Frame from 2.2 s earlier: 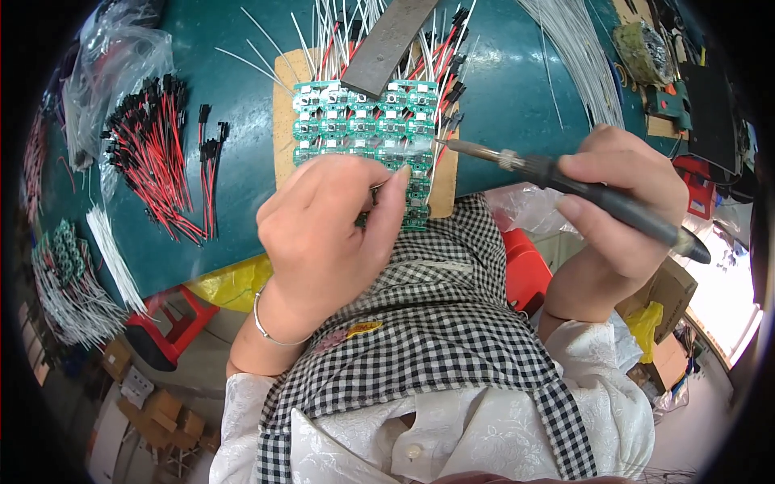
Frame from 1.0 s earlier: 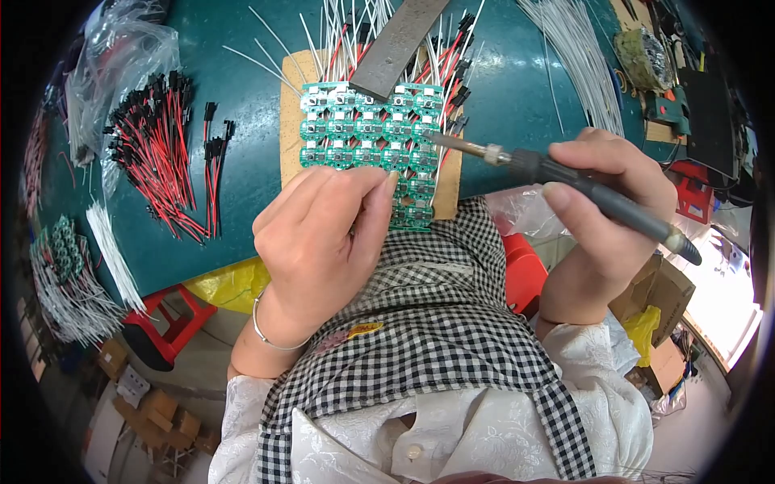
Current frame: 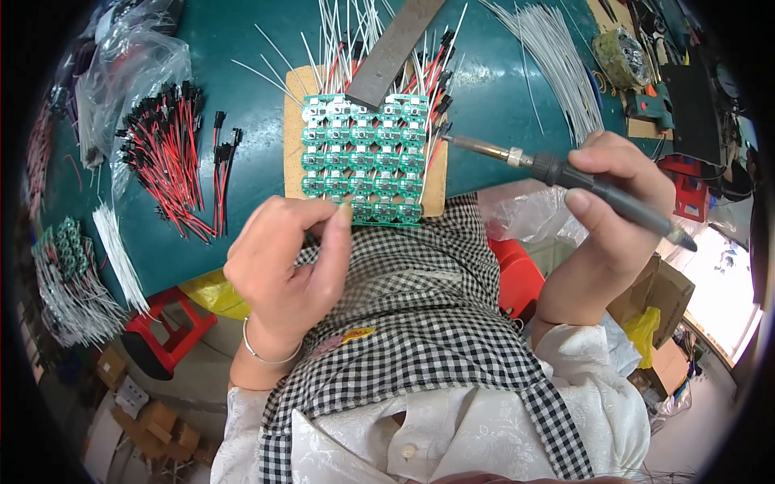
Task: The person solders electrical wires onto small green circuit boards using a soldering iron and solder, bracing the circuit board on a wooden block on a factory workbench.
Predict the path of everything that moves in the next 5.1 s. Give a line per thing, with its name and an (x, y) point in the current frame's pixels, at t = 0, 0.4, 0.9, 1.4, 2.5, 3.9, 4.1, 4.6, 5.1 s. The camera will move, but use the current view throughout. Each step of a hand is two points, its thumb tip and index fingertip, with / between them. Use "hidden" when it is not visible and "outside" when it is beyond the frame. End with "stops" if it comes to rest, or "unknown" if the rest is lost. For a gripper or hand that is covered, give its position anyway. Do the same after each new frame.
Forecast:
black soldering iron: (569, 178) (527, 177) (441, 149) (425, 147) (450, 135) (494, 124) (486, 128) (486, 138) (494, 138)
thin solder wire: (349, 201) (312, 173) (315, 144) (317, 133) (332, 141) (356, 146) (360, 140) (335, 162) (364, 138)
left hand: (343, 206)/(336, 211) (304, 188)/(298, 181) (307, 161)/(300, 157) (311, 152)/(303, 146) (325, 156)/(317, 156) (345, 161)/(334, 158) (352, 157)/(345, 152) (343, 160)/(332, 161) (355, 157)/(349, 149)
right hand: (571, 201)/(578, 153) (505, 191)/(513, 148) (419, 159)/(418, 120) (405, 162)/(403, 122) (435, 161)/(419, 111) (486, 148)/(485, 101) (473, 149)/(464, 106) (474, 157)/(463, 115) (479, 157)/(477, 115)

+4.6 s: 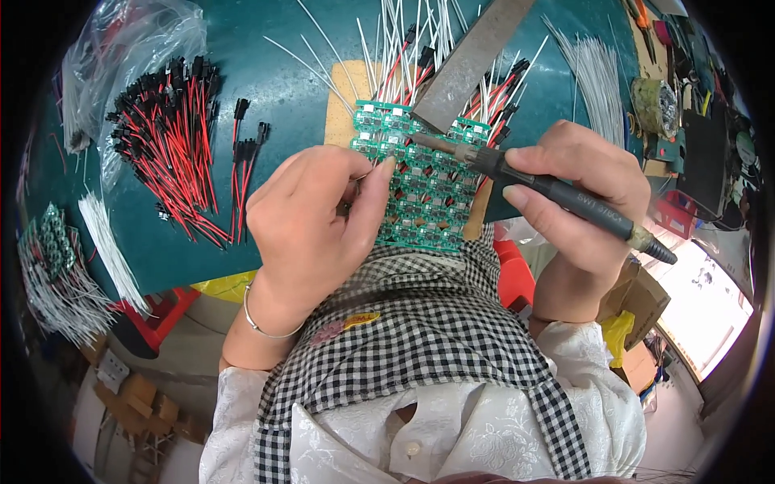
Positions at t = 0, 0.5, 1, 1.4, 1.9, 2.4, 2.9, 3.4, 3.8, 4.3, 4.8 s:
black soldering iron: (541, 184) (545, 182) (535, 202) (564, 188) (557, 196) (578, 197) (557, 202) (556, 203) (557, 212) (586, 203) (579, 218)
thin solder wire: (373, 169) (407, 146) (403, 144) (416, 154) (419, 146) (427, 159) (430, 148) (433, 145) (400, 172) (445, 155) (446, 149)
left hand: (381, 167)/(373, 170) (392, 163)/(391, 157) (386, 162)/(381, 161) (398, 170)/(396, 167) (408, 154)/(407, 152) (406, 170)/(402, 167) (418, 159)/(418, 152) (424, 153)/(423, 149) (410, 170)/(401, 171) (426, 165)/(430, 160) (429, 161)/(429, 160)
right hand: (523, 196)/(526, 156) (526, 196)/(535, 156) (509, 209)/(520, 164) (546, 203)/(557, 159) (532, 205)/(535, 166) (558, 216)/(571, 171) (534, 207)/(547, 173) (534, 211)/(547, 175) (531, 215)/(544, 174) (563, 208)/(572, 170) (550, 231)/(558, 179)

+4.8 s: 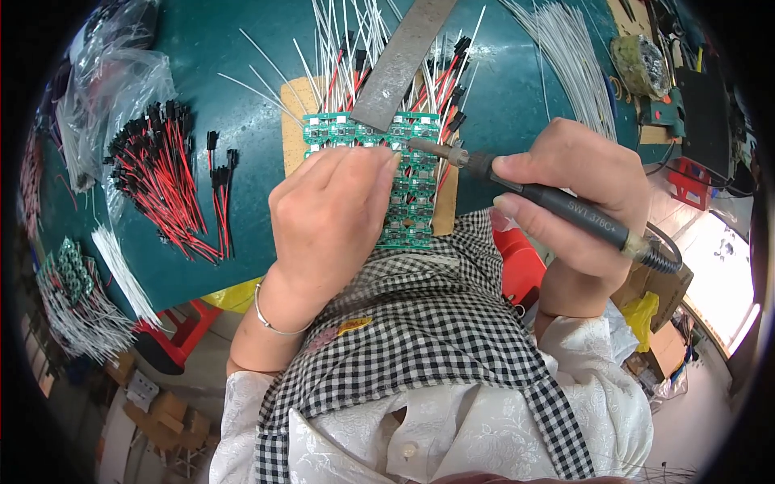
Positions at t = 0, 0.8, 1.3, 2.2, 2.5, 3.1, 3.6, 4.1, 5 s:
black soldering iron: (542, 196) (539, 192) (539, 200) (559, 181) (556, 182) (565, 196) (561, 173) (568, 196) (567, 195)
thin solder wire: (400, 150) (409, 151) (371, 181) (418, 151) (422, 151) (387, 185) (385, 193) (391, 202) (391, 216)
left hand: (387, 165)/(382, 164) (397, 162)/(395, 159) (382, 176)/(374, 177) (406, 160)/(404, 156) (406, 163)/(401, 160) (372, 196)/(367, 199) (371, 204)/(366, 208) (376, 213)/(372, 215) (379, 225)/(374, 230)
right hand: (514, 215)/(510, 159) (515, 197)/(523, 165) (512, 200)/(517, 169) (536, 191)/(533, 154) (533, 192)/(530, 156) (554, 209)/(556, 170) (538, 184)/(533, 148) (554, 208)/(552, 171) (552, 207)/(558, 171)

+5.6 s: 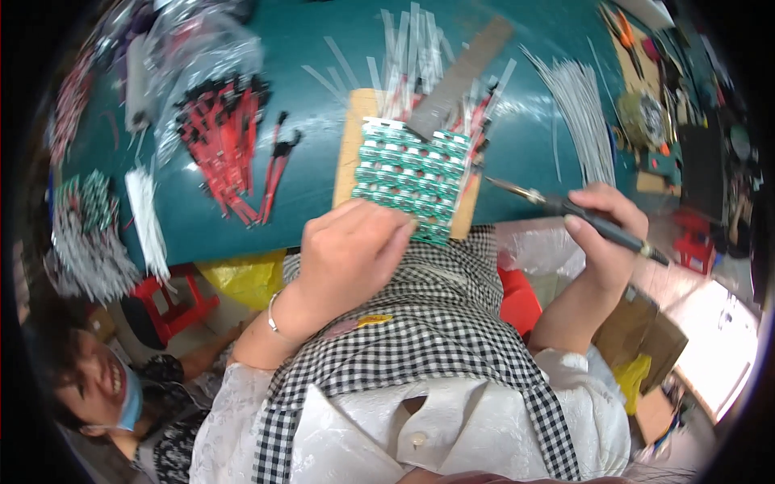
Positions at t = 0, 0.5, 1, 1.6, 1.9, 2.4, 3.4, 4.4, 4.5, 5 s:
black soldering iron: (575, 212) (574, 221) (570, 217) (590, 222) (672, 245) (667, 207) hidden hidden hidden hidden
thin solder wire: (411, 224) (395, 233) (389, 234) (390, 234) (389, 232) (371, 221) hidden hidden hidden (254, 265)
left hand: (413, 223)/(409, 224) (386, 242)/(381, 247) (379, 242)/(374, 247) (380, 243)/(376, 248) (378, 240)/(373, 244) (358, 234)/(363, 226) (341, 255)/(327, 261) (312, 287)/(306, 292) (286, 297)/(282, 301) (255, 274)/(256, 277)
right hand: (572, 230)/(581, 202) (549, 219)/(555, 195) (540, 210)/(547, 189) (564, 215)/(574, 193) (667, 243)/(680, 241) (670, 184)/(675, 189) (684, 76)/(668, 62) outside outside (358, 224)/(354, 210)

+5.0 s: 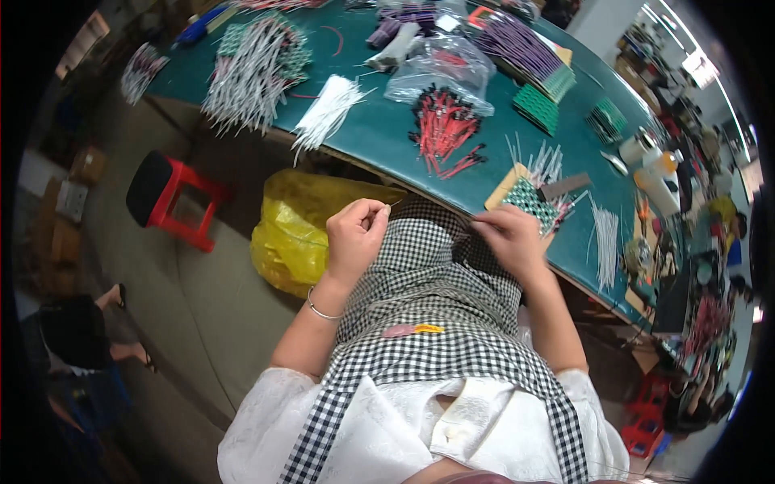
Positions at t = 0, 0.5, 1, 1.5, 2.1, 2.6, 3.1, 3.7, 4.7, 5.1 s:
thin solder wire: (395, 203) (387, 189) (381, 177) hidden hidden hidden hidden hidden hidden hidden
left hand: (388, 210)/(385, 213) (382, 192)/(377, 196) (378, 178)/(376, 180) (370, 172)/(361, 167) (334, 180)/(306, 163) (354, 212)/(329, 178) (302, 312)/(299, 300) (364, 266)/(357, 260) (383, 247)/(381, 243) (343, 292)/(349, 288)
right hand: (484, 225)/(485, 216) (414, 188)/(422, 189) (421, 170)/(427, 170) (429, 284)/(437, 282) (471, 351)/(475, 338) (471, 349)/(476, 334) (568, 265)/(568, 259) (598, 266)/(595, 267) (599, 252)/(595, 250) (573, 277)/(572, 268)

